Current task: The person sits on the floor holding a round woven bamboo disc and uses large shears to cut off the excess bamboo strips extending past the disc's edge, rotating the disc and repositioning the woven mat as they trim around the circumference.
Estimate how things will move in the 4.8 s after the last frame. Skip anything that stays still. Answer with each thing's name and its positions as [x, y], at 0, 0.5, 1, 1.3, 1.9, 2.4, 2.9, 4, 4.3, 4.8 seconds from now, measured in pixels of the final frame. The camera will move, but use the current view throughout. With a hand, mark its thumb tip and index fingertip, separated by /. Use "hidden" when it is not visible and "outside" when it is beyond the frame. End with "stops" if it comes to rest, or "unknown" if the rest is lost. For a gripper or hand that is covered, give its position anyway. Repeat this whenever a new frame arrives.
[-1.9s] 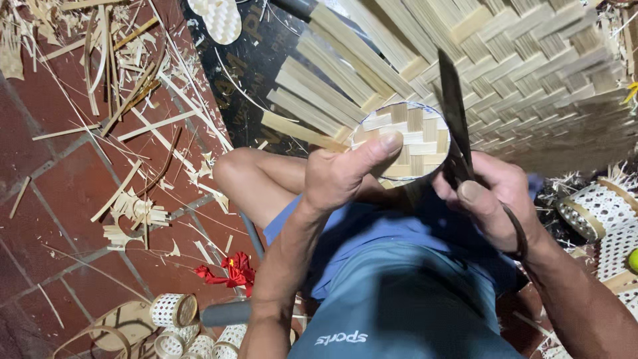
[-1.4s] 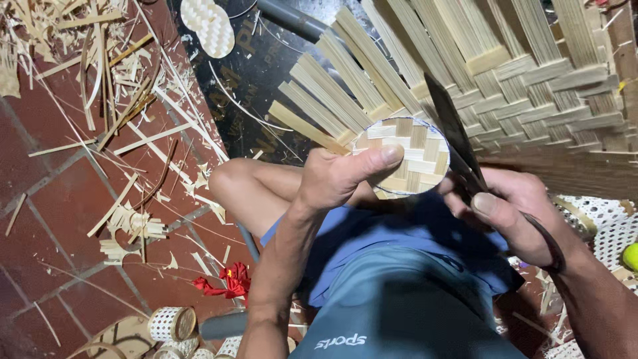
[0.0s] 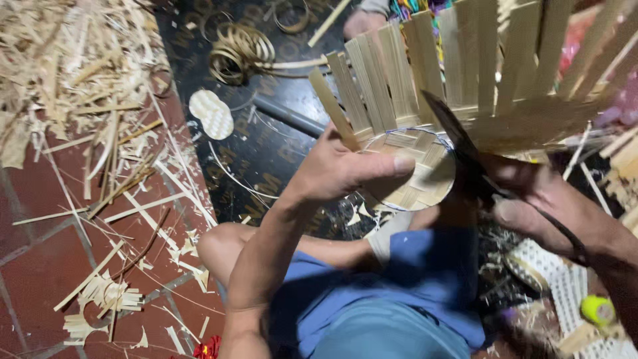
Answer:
large dark metal shears: [478, 177] [351, 176] [376, 163] [375, 161] [375, 162] [373, 164] [394, 177] [455, 114] [461, 117] [461, 172]
woven bamboo mat with loose strip ends: [478, 90] [383, 101] [417, 97] [403, 96] [389, 105] [376, 108] [362, 82] [422, 63] [433, 67] [426, 82]
round woven bamboo disc with blue-marked edge: [409, 170] [301, 148] [326, 141] [322, 145] [316, 154] [322, 165] [298, 134] [362, 93] [365, 94] [347, 76]
left hand: [401, 164]/[409, 131] [306, 144]/[312, 123] [328, 139]/[340, 116] [325, 145]/[334, 120] [321, 158]/[331, 147] [328, 164]/[336, 157] [304, 134]/[311, 119] [364, 124]/[372, 119] [371, 109]/[386, 105] [356, 91]/[358, 82]
right hand: [495, 209]/[463, 170] [376, 209]/[328, 180] [388, 186]/[356, 187] [388, 185]/[359, 183] [378, 185]/[366, 186] [373, 189]/[361, 157] [404, 210]/[391, 181] [389, 114]/[413, 97] [395, 117]/[419, 100] [408, 172]/[418, 145]

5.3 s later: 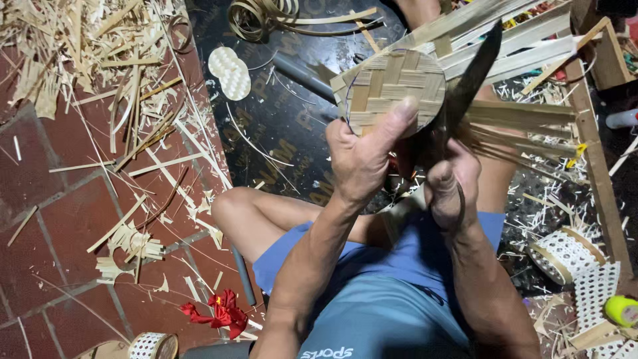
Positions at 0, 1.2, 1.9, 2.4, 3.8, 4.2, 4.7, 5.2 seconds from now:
large dark metal shears: [444, 130] [442, 130] [432, 137] [434, 143] [457, 169] [461, 163] [479, 155] [486, 169]
woven bamboo mat with loose strip ends: [488, 90] [486, 89] [470, 95] [471, 100] [496, 137] [512, 139] [526, 128] [533, 132]
round woven bamboo disc with blue-marked edge: [396, 95] [388, 109] [378, 121] [378, 125] [399, 156] [408, 164] [419, 164] [428, 180]
left hand: [406, 108]/[409, 101] [397, 126]/[403, 110] [381, 139]/[390, 129] [381, 145]/[392, 128] [398, 180]/[410, 166] [404, 186]/[414, 172] [415, 185]/[417, 175] [419, 203]/[395, 197]
right hand: [441, 176]/[411, 141] [425, 167]/[410, 123] [421, 175]/[405, 121] [419, 175]/[407, 132] [449, 201]/[445, 151] [454, 208]/[446, 159] [477, 202]/[472, 162] [489, 211]/[479, 160]

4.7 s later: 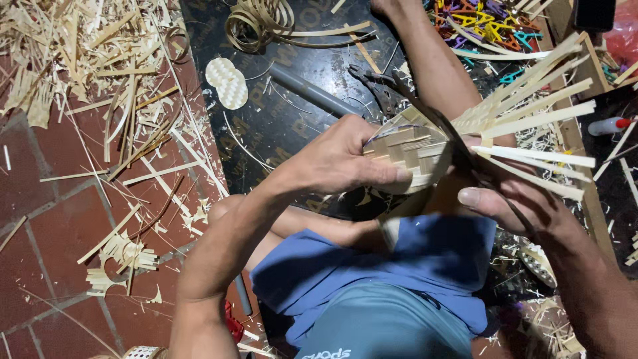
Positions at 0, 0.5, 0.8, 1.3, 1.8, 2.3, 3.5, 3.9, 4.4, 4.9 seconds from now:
large dark metal shears: [464, 152] [471, 164] [471, 170] [467, 173] [456, 157] [430, 164] [441, 150] [422, 111] [384, 130] [340, 160]
woven bamboo mat with loose strip ends: [503, 120] [510, 123] [509, 122] [491, 110] [469, 93] [436, 98] [415, 73] [381, 126] stops
round woven bamboo disc with blue-marked edge: [407, 157] [415, 171] [414, 179] [415, 184] [400, 163] [373, 173] [359, 170] [371, 157] [346, 173] [315, 189]
left hand: [403, 176]/[405, 168] [407, 193]/[384, 189] [405, 200]/[385, 193] [396, 204]/[389, 193] [395, 171]/[411, 148] [367, 181]/[387, 160] [356, 176]/[373, 157] [338, 150]/[370, 144] [320, 172]/[330, 162] [283, 186]/[302, 177]
right hand: [463, 196]/[457, 159] [475, 203]/[464, 156] [472, 204]/[458, 161] [467, 206]/[449, 165] [453, 189]/[444, 156] [429, 194]/[418, 153] [445, 174]/[427, 135] [392, 151]/[392, 132] [359, 159]/[367, 142] [324, 180]/[333, 166]

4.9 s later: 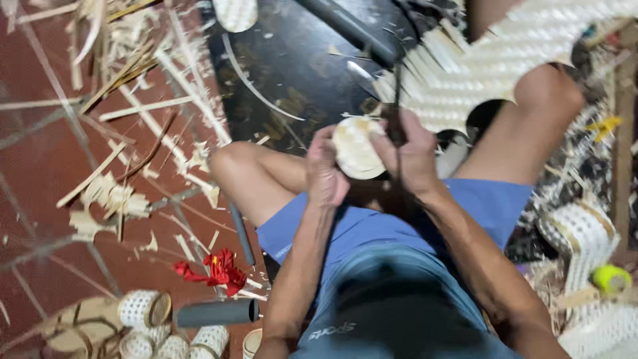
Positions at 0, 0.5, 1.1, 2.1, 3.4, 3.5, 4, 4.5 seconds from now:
large dark metal shears: [397, 115] [354, 179] [555, 144] outside [510, 220] [508, 216] [500, 213] [499, 212]
woven bamboo mat with loose strip ends: [478, 65] [478, 65] [478, 65] [518, 46] [501, 195] [498, 192] [496, 192] [515, 198]
round woven bamboo disc with blue-marked edge: [360, 148] [341, 210] [470, 162] [578, 172] [472, 228] [470, 228] stops
pale round woven bamboo disc: hidden hidden [235, 74] [260, 53] stops
left hand: [323, 142]/[341, 131] [310, 194]/[337, 188] [231, 67]/[222, 48] [443, 88]/[452, 55] [445, 224]/[453, 230] [444, 224]/[451, 230] [437, 217]/[443, 222] [468, 223]/[468, 221]
right hand: [374, 138]/[385, 121] [351, 196]/[358, 171] [498, 162]/[515, 144] [610, 189]/[630, 170] [497, 226]/[515, 211] [494, 226]/[512, 210] [488, 224]/[505, 207] [487, 228]/[505, 205]

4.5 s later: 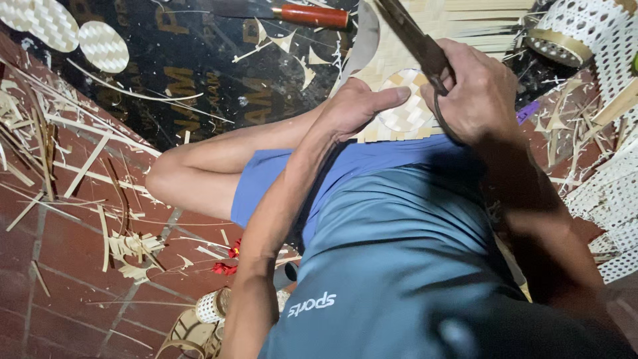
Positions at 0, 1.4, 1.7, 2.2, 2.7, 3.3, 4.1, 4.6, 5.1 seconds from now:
large dark metal shears: [431, 60] outside outside outside outside outside outside outside outside
woven bamboo mat with loose strip ends: [429, 35] [115, 3] [85, 32] [90, 54] [57, 68] [50, 77] [22, 104] [10, 117] outside
round woven bamboo disc with blue-marked edge: [407, 101] [248, 9] [216, 12] outside outside outside outside outside outside
left hand: [404, 94]/[411, 88] [259, 112]/[260, 48] [242, 69]/[252, 81] [206, 31]/[210, 15] [130, 6]/outside outside outside [84, 0]/outside [87, 21]/[53, 3]
right hand: [426, 87]/[435, 46] outside outside outside outside [210, 28]/outside [149, 25]/outside [165, 13]/outside [169, 21]/[207, 15]

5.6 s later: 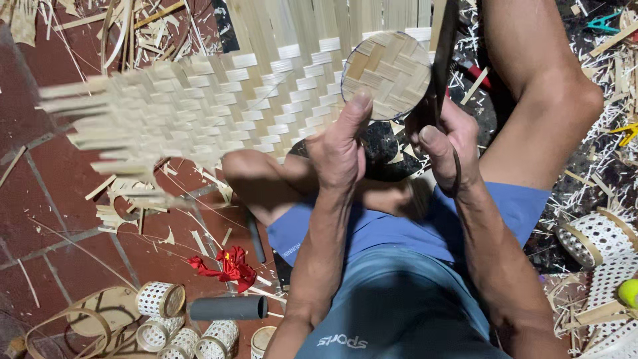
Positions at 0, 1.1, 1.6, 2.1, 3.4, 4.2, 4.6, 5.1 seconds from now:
large dark metal shears: [437, 100] [432, 134] [448, 137] [455, 137] [458, 156] [457, 166] [464, 175] [465, 179]
woven bamboo mat with loose strip ends: [234, 105] [202, 116] [241, 121] [232, 113] [292, 71] [360, 89] [385, 91] [408, 96]
round woven bamboo disc with blue-marked edge: [386, 76] [371, 90] [399, 110] [405, 115] [407, 145] [405, 169] [406, 178] [410, 186]
left hand: [361, 100]/[348, 83] [346, 114]/[335, 99] [371, 133]/[358, 115] [378, 133]/[375, 121] [375, 148]/[379, 137] [379, 162]/[378, 156] [385, 170]/[379, 165] [392, 173]/[393, 162]
right hand: [426, 131]/[414, 127] [445, 173]/[407, 132] [464, 176]/[412, 123] [450, 172]/[427, 140] [452, 182]/[446, 163] [457, 196]/[452, 170] [460, 203]/[464, 187] [460, 207]/[462, 185]

